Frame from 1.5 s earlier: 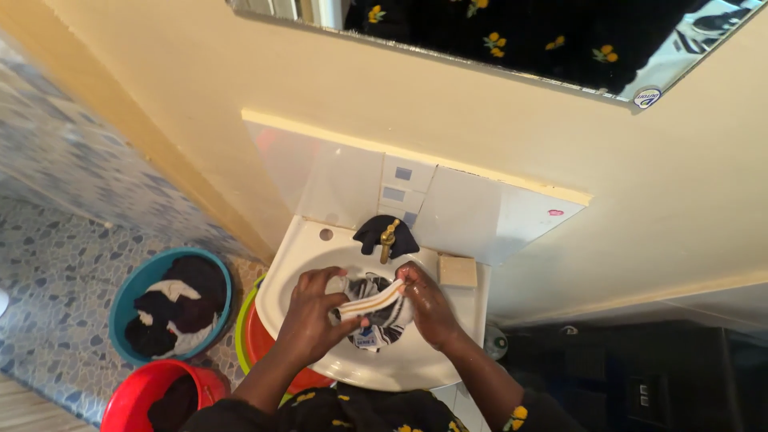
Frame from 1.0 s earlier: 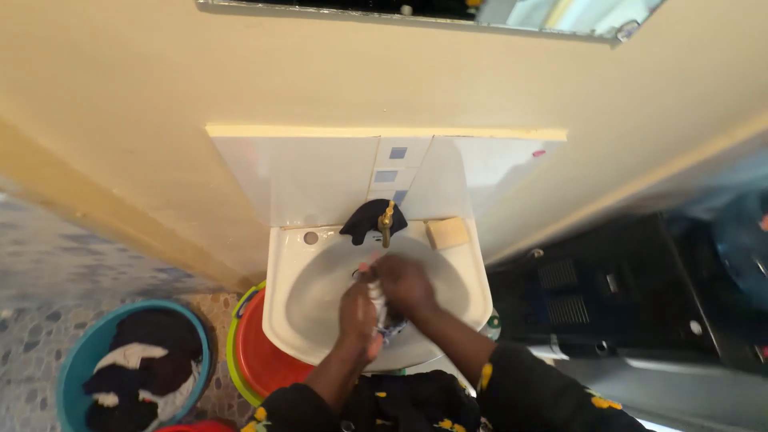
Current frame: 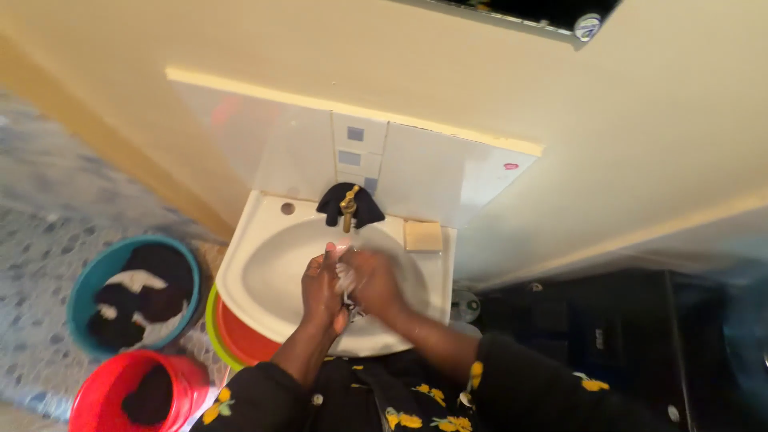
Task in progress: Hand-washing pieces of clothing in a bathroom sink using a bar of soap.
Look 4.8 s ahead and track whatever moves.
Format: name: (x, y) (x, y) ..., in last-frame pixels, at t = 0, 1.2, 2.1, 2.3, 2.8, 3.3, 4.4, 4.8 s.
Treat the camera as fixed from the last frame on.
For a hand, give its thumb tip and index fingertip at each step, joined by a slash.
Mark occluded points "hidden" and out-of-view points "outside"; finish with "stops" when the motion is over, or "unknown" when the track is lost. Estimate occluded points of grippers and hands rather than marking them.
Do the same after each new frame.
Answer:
black and white patterned garment: (349, 288) (317, 289) (359, 282) (350, 286) (341, 297) (352, 270) (351, 281) (338, 274)
left hand: (335, 251)/(353, 258) (331, 235)/(346, 261) (319, 250)/(344, 263) (329, 241)/(354, 257) (328, 252)/(347, 263) (324, 251)/(346, 261) (323, 239)/(350, 250) (337, 291)/(332, 266)
right hand: (369, 246)/(364, 266) (327, 242)/(327, 248) (330, 261)/(338, 262) (357, 243)/(364, 247) (327, 268)/(328, 265) (333, 255)/(341, 261) (361, 229)/(357, 235) (351, 241)/(351, 257)

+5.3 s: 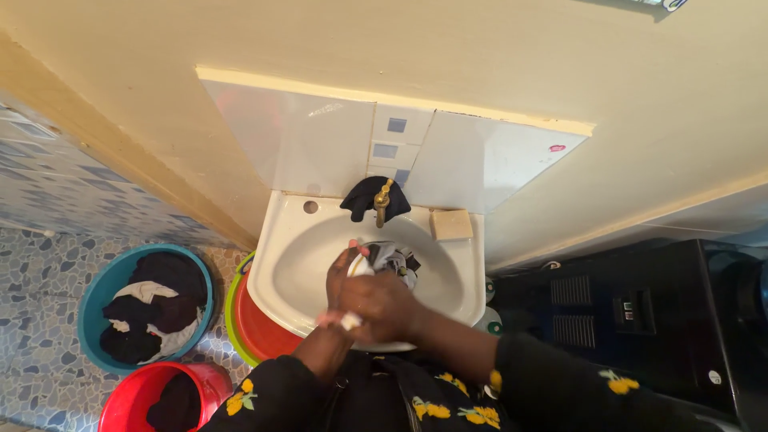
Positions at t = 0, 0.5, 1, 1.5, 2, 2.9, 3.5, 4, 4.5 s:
black and white patterned garment: (386, 264) (386, 263) (382, 287) (370, 290) (367, 283) (387, 258) (386, 265) (361, 280) (379, 284)
left hand: (354, 255)/(356, 250) (364, 255)/(375, 248) (360, 249)/(385, 259) (356, 253)/(376, 263) (349, 240)/(373, 251) (342, 266)/(360, 266) (341, 251)/(364, 254) (365, 268)/(383, 265) (361, 262)/(377, 263)
right hand: (351, 278)/(357, 266) (367, 268)/(367, 253) (380, 244)/(382, 253) (350, 311)/(351, 283) (388, 255)/(381, 244) (350, 279)/(357, 267) (367, 257)/(366, 250) (361, 282)/(358, 269) (366, 275)/(367, 269)

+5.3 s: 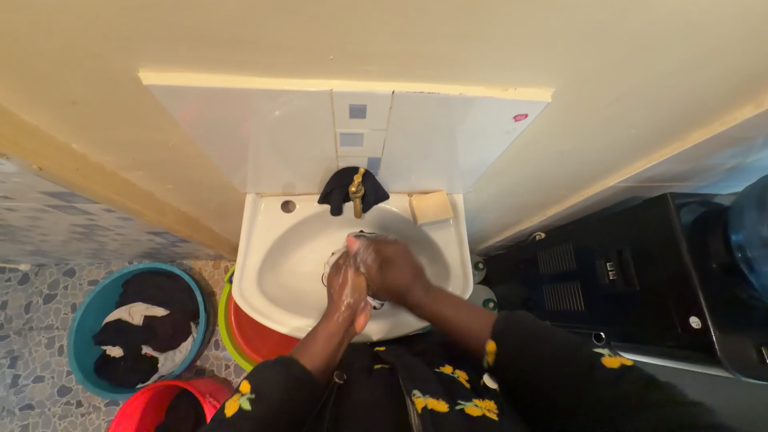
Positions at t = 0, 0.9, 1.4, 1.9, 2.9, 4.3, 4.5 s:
black and white patterned garment: (364, 269) (373, 276) (367, 261) (363, 265) (359, 265) (358, 286) (366, 281)
left hand: (346, 251)/(364, 253) (368, 274)/(361, 253) (328, 247)/(348, 255) (338, 253)/(361, 257) (361, 276)/(367, 274) (329, 281)/(325, 261) (323, 277)/(319, 263)
right hand: (361, 242)/(363, 254) (383, 238)/(379, 252) (320, 316)/(327, 297) (338, 284)/(335, 265) (355, 271)/(352, 259) (349, 271)/(365, 265) (370, 247)/(362, 233)

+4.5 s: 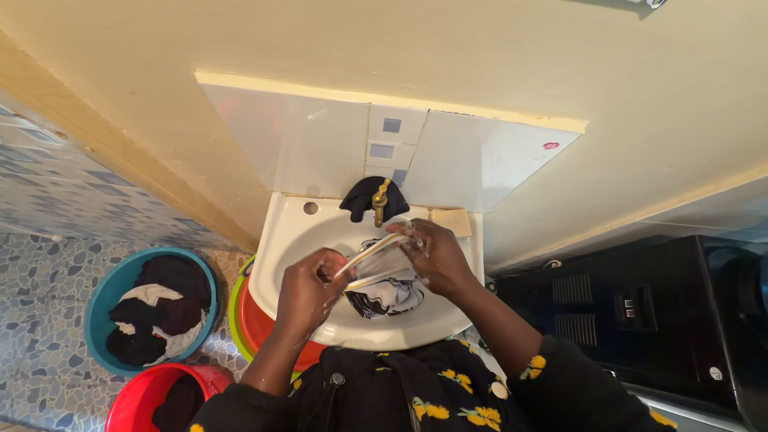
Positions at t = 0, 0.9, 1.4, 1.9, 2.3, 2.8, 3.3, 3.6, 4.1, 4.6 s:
black and white patterned garment: (384, 281) (392, 258) (390, 295) (381, 285) (392, 255) (377, 284) (390, 257) (370, 286) (365, 288) (381, 279)
left hand: (342, 273)/(339, 258) (365, 248)/(379, 254) (361, 256)/(375, 260) (356, 256)/(377, 267) (349, 240)/(375, 249) (356, 279)/(335, 286) (351, 245)/(364, 262) (347, 249)/(365, 262) (339, 246)/(372, 247) (354, 250)/(335, 280)
right hand: (391, 247)/(384, 233) (367, 252)/(363, 258) (373, 258)/(367, 252) (365, 266)/(368, 256) (368, 256)/(368, 246) (390, 283)/(391, 262) (329, 303)/(338, 293) (353, 296)/(357, 279) (359, 286)/(359, 276) (396, 257)/(394, 258)

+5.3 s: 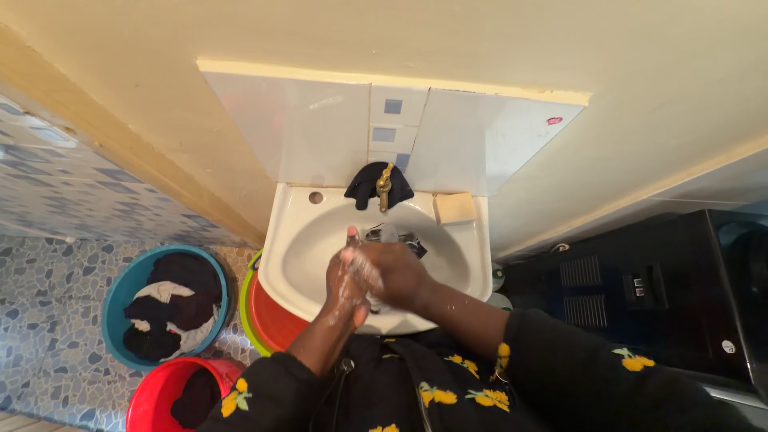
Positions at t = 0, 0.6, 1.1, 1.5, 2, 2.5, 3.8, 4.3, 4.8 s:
black and white patterned garment: (391, 250) (382, 272) (378, 281) (394, 248) (371, 272) (372, 270) (383, 289) (382, 276) (360, 261)
left hand: (351, 241)/(371, 246) (361, 246)/(358, 250) (347, 240)/(371, 242) (355, 227)/(365, 244) (354, 249)/(345, 247) (341, 235)/(326, 259) (345, 249)/(365, 250) (375, 271)/(370, 247) (303, 238)/(291, 227)
right hand: (350, 257)/(348, 252) (406, 242)/(412, 252) (339, 282)/(345, 273) (362, 240)/(360, 245) (393, 253)/(397, 243) (392, 243)/(387, 241) (352, 250)/(356, 248) (387, 238)/(398, 245) (414, 271)/(406, 255)

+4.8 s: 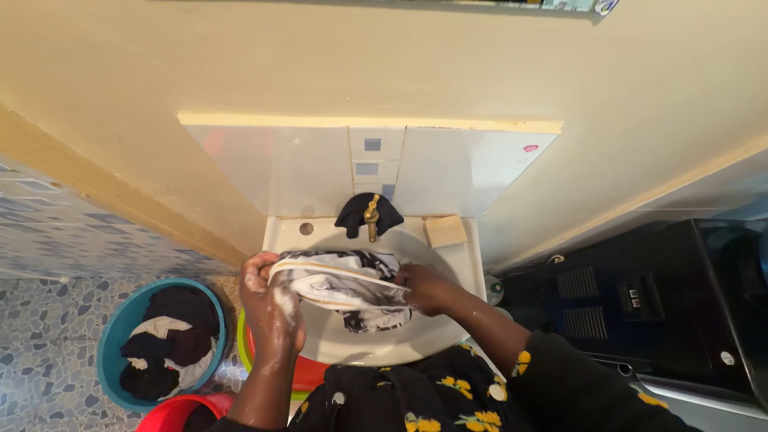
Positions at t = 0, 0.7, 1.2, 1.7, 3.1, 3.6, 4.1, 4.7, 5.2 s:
black and white patterned garment: (354, 286) (371, 286) (360, 283) (383, 290) (356, 290) (357, 298) (376, 277) (383, 272) (384, 280)
left hand: (295, 267)/(283, 257) (344, 315)/(343, 298) (262, 259)/(261, 246) (316, 314)/(318, 302) (259, 278)/(260, 267) (292, 269)/(304, 269) (332, 245)/(343, 251) (333, 247)/(343, 258) (345, 261)/(349, 268)
right hand: (408, 292)/(400, 276) (409, 244)/(400, 236) (424, 284)/(390, 264) (424, 250)/(412, 251) (417, 284)/(409, 270) (405, 269)/(390, 278) (364, 278)/(363, 274) (343, 280)/(349, 274) (356, 273)/(355, 262)

